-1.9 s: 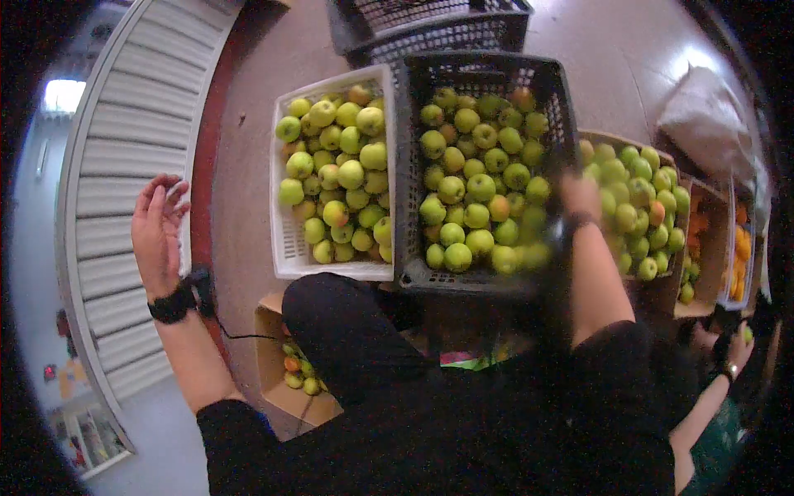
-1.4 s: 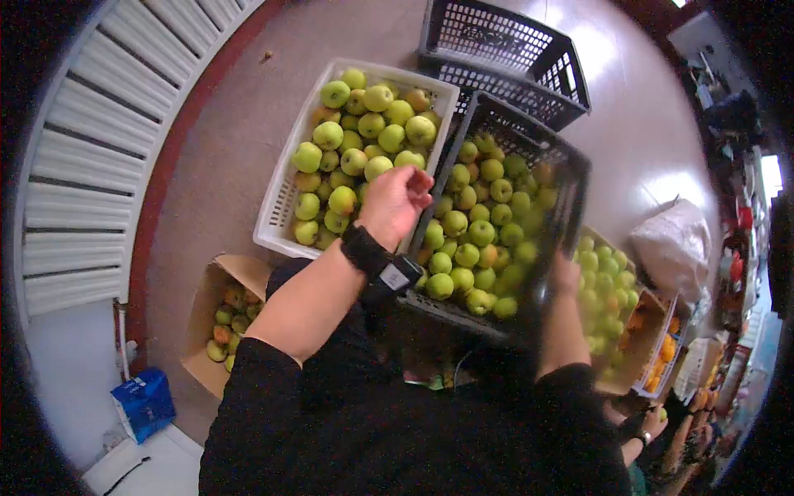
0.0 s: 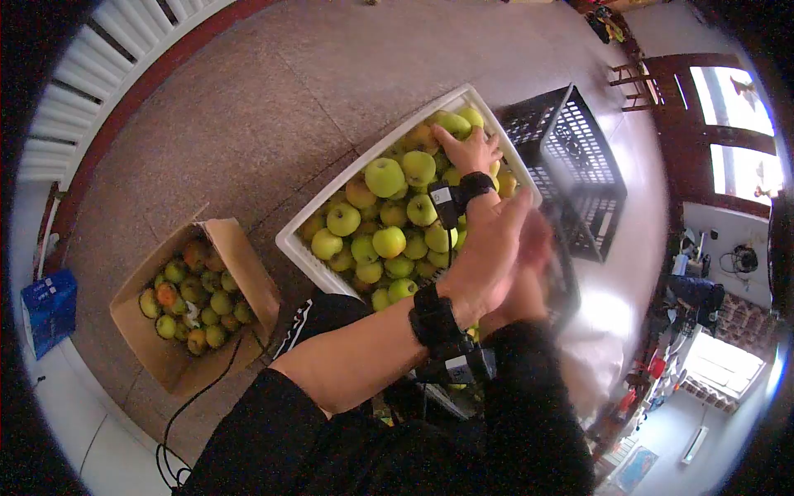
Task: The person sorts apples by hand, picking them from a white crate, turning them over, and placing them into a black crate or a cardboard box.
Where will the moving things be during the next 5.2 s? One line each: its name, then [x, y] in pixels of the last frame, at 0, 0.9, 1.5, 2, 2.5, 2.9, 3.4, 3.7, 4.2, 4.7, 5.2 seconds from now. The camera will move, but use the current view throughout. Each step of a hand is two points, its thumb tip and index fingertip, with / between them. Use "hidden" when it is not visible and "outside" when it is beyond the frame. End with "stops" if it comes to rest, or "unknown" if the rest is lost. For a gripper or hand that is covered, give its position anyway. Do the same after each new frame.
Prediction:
yellow-green apple: hidden [511, 204] [561, 341] [549, 349] [568, 375] [555, 399] [536, 393] [524, 401] [520, 371] [469, 360] hidden
bright green apple: [452, 126] [549, 217] [587, 378] [556, 379] [551, 388] [557, 404] [567, 412] [558, 396] [545, 364] [482, 346] hidden
left hand: [524, 192]/[534, 211] [515, 211]/[520, 219] [572, 367]/[574, 337] [563, 352]/[564, 360] [576, 397]/[574, 377] [546, 427]/[577, 399] [548, 411]/[543, 394] [545, 404]/[522, 415] [556, 352]/[548, 363] [556, 312]/[552, 324] [550, 300]/[545, 311]
right hand: [436, 128]/[480, 125] [565, 225]/[536, 196] [595, 407]/[597, 359] [538, 400]/[567, 390] [543, 409]/[563, 387] [549, 422]/[570, 404] [565, 428]/[572, 413] [566, 410]/[558, 395] [554, 373]/[543, 360] [488, 344]/[480, 349] [466, 346]/[467, 351]

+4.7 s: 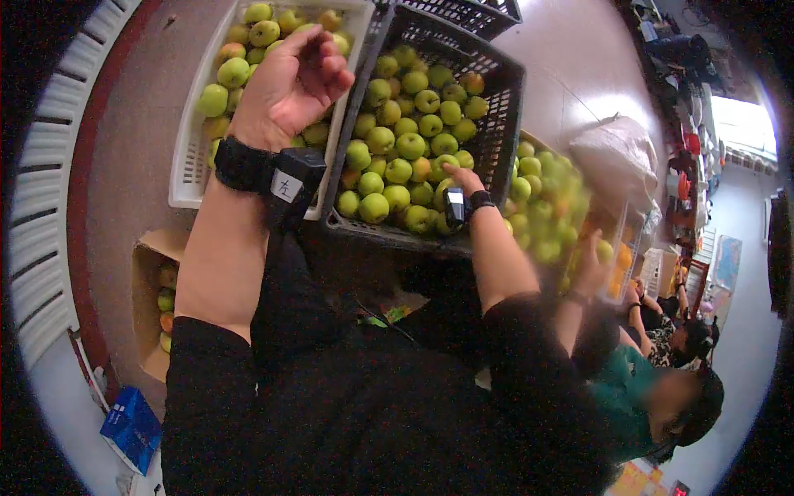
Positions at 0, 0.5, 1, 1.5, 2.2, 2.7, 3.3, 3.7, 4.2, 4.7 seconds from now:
large green apple: hidden hidden hidden hidden hidden [311, 53] [399, 137] [421, 124] [421, 111] [434, 119]
green apple with a brownish blush: hidden hidden hidden hidden hidden [321, 85] [454, 195] [479, 170] [499, 163] [468, 159]
left hand: [315, 28]/[320, 38] [297, 27]/[303, 38] [227, 32]/[237, 41] [240, 72]/[241, 67] [332, 99]/[315, 69] [313, 51]/[316, 54] [352, 116]/[413, 126] [377, 103]/[435, 114] [364, 91]/[436, 106] [389, 102]/[446, 112]
right hand: [443, 160]/[446, 174] [443, 185]/[451, 190] [415, 180]/[413, 182] [421, 212]/[430, 219] [419, 210]/[424, 222] [417, 211]/[425, 220] [440, 172]/[414, 166] [445, 164]/[440, 135] [442, 174]/[477, 134] [434, 169]/[433, 148]

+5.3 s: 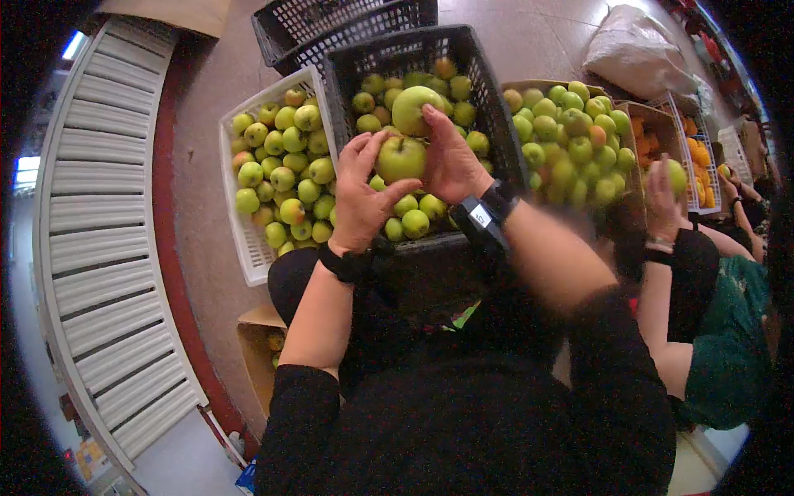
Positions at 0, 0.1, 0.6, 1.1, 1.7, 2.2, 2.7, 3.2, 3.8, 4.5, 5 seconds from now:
large green apple: [402, 161] [406, 164] [417, 164] [399, 148] [397, 165] [403, 176] [400, 178] [400, 178] [400, 178] hidden hidden
green apple with a brownish blush: [418, 110] [412, 114] [353, 164] [395, 196] [403, 191] [423, 196] [421, 197] [421, 197] [421, 197] hidden hidden
round green apple: [247, 200] [247, 200] [247, 200] [247, 200] [247, 200] [247, 200] [247, 200] [247, 200] [248, 198] [359, 124] [380, 129]
left hand: [413, 181]/[383, 129] [400, 168]/[373, 125] [339, 140]/[357, 139] [381, 141]/[410, 148] [417, 173]/[400, 162] [422, 184]/[407, 180] [282, 128]/[288, 140] [241, 199]/[238, 195] [258, 204]/[239, 186] [358, 152]/[347, 95] [375, 145]/[365, 110]
right hand: [428, 106]/[393, 119] [418, 111]/[388, 126] [403, 123]/[393, 142] [413, 109]/[387, 127] [535, 51]/[508, 54] [551, 46]/[521, 54] [499, 56]/[476, 64] [427, 94]/[418, 108] [407, 116]/[407, 125] [379, 140]/[378, 119] [382, 162]/[377, 105]

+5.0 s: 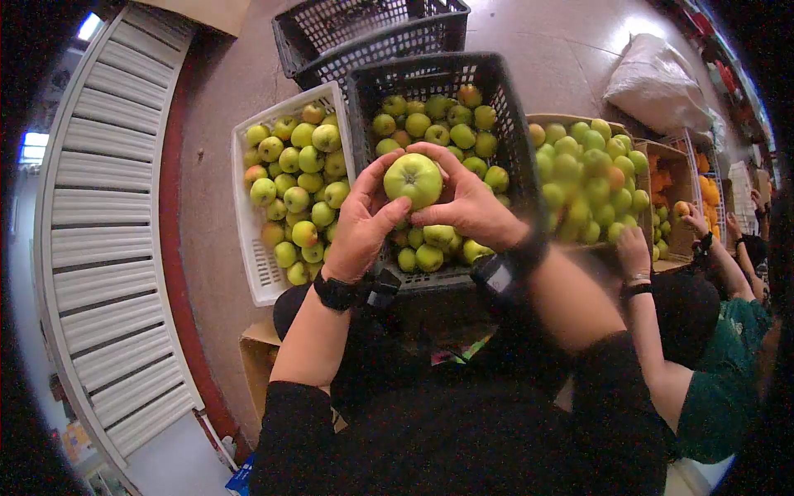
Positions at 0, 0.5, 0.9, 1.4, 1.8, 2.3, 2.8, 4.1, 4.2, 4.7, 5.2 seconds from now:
round green apple: [413, 181] [408, 180] [394, 165] [404, 182] [427, 152] stops
pale green apple: [296, 198] [296, 198] [296, 198] [296, 198] [296, 198] [296, 199] [295, 199] [432, 151] [431, 154] [414, 188] [422, 178]
left hand: [408, 200]/[397, 156] [395, 179]/[399, 159] [385, 154]/[398, 156] [414, 176]/[401, 166] [423, 185]/[419, 178] [291, 158]/[293, 155] [296, 203]/[280, 195] [410, 151]/[416, 143] [400, 144]/[424, 148] [416, 174]/[418, 175] [410, 186]/[410, 183]
right hand: [414, 219]/[411, 151] [414, 210]/[413, 152] [480, 135]/[479, 119] [510, 126]/[504, 117] [507, 126]/[500, 118] [488, 137]/[480, 129] [456, 153]/[454, 144] [435, 168]/[435, 129] [432, 177]/[432, 133] [481, 127]/[475, 119] [478, 131]/[472, 124]

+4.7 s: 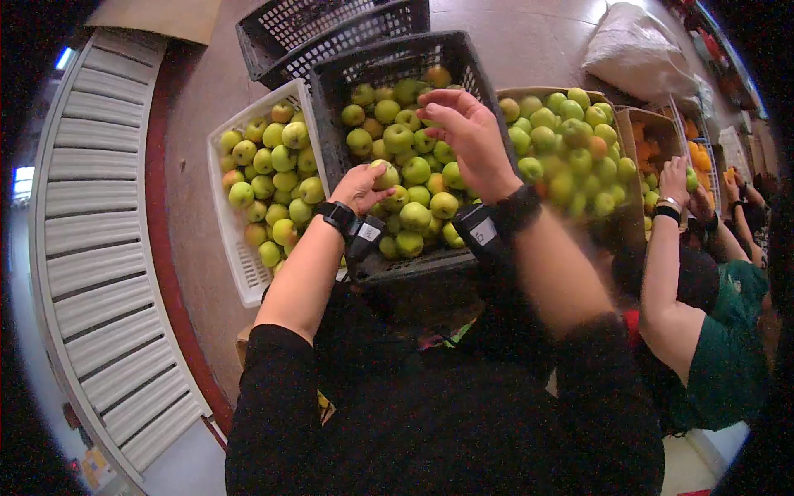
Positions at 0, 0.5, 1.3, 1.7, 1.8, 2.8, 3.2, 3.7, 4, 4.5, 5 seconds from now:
green apple with a faint blush: [241, 195] [241, 195] [241, 195] [241, 195] [239, 195] [376, 160] [380, 155] [365, 162] [396, 182] [415, 187] [429, 186]
left hand: [384, 161]/[386, 162] [382, 174]/[381, 171] [257, 157]/[268, 161] [237, 196]/[227, 198] [245, 188]/[231, 192] [361, 180]/[366, 125] [343, 169]/[380, 164] [351, 167]/[360, 144] [393, 173]/[398, 164] [417, 189]/[408, 174] [343, 160]/[347, 163]
right hand: [431, 105]/[427, 98] [428, 109]/[424, 104] [397, 154]/[400, 145] [392, 161]/[397, 155] [391, 162]/[396, 157] [398, 133]/[370, 158] [384, 174]/[383, 124] [390, 160]/[386, 127] [462, 100]/[458, 90] [482, 92]/[479, 83] [471, 99]/[465, 88]

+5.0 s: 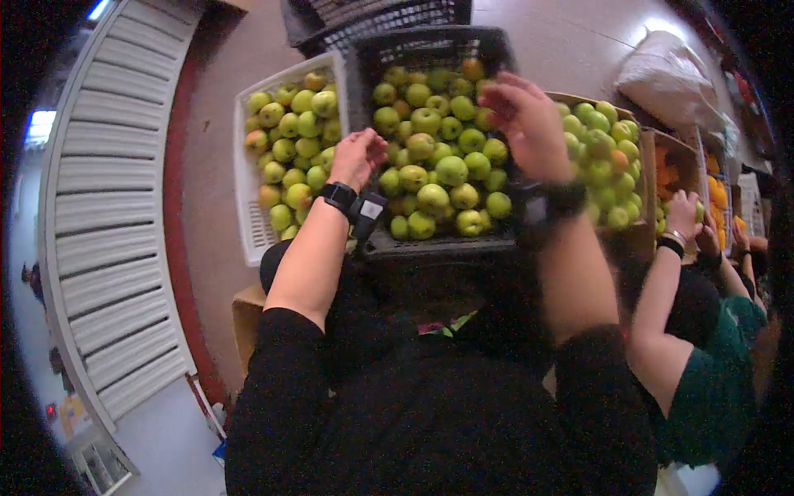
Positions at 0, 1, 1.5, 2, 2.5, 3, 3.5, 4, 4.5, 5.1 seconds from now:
large dull green apple: hidden [290, 177] [299, 175] [325, 133] [336, 112] [349, 116] [274, 142] [223, 179] [231, 159] [270, 138]
yellow-green apple: hidden hidden [279, 215] [359, 159] [402, 125] [418, 117] [494, 106] [462, 143] [472, 118] hidden
left hand: [370, 131]/[373, 134] [324, 187]/[306, 171] [303, 166]/[297, 174] [296, 135]/[337, 120] [308, 117]/[352, 96] [321, 120]/[364, 101] [250, 138]/[281, 115] [201, 175]/[220, 162] [210, 154]/[226, 142] [245, 134]/[270, 121]
right hand: [504, 83]/[499, 74] [441, 110]/[438, 107] [437, 113]/[432, 110] [395, 142]/[388, 157] [397, 151]/[406, 107] [423, 114]/[418, 103] [518, 87]/[482, 102] [451, 147]/[469, 128] [475, 119]/[483, 104] [519, 143]/[532, 148]

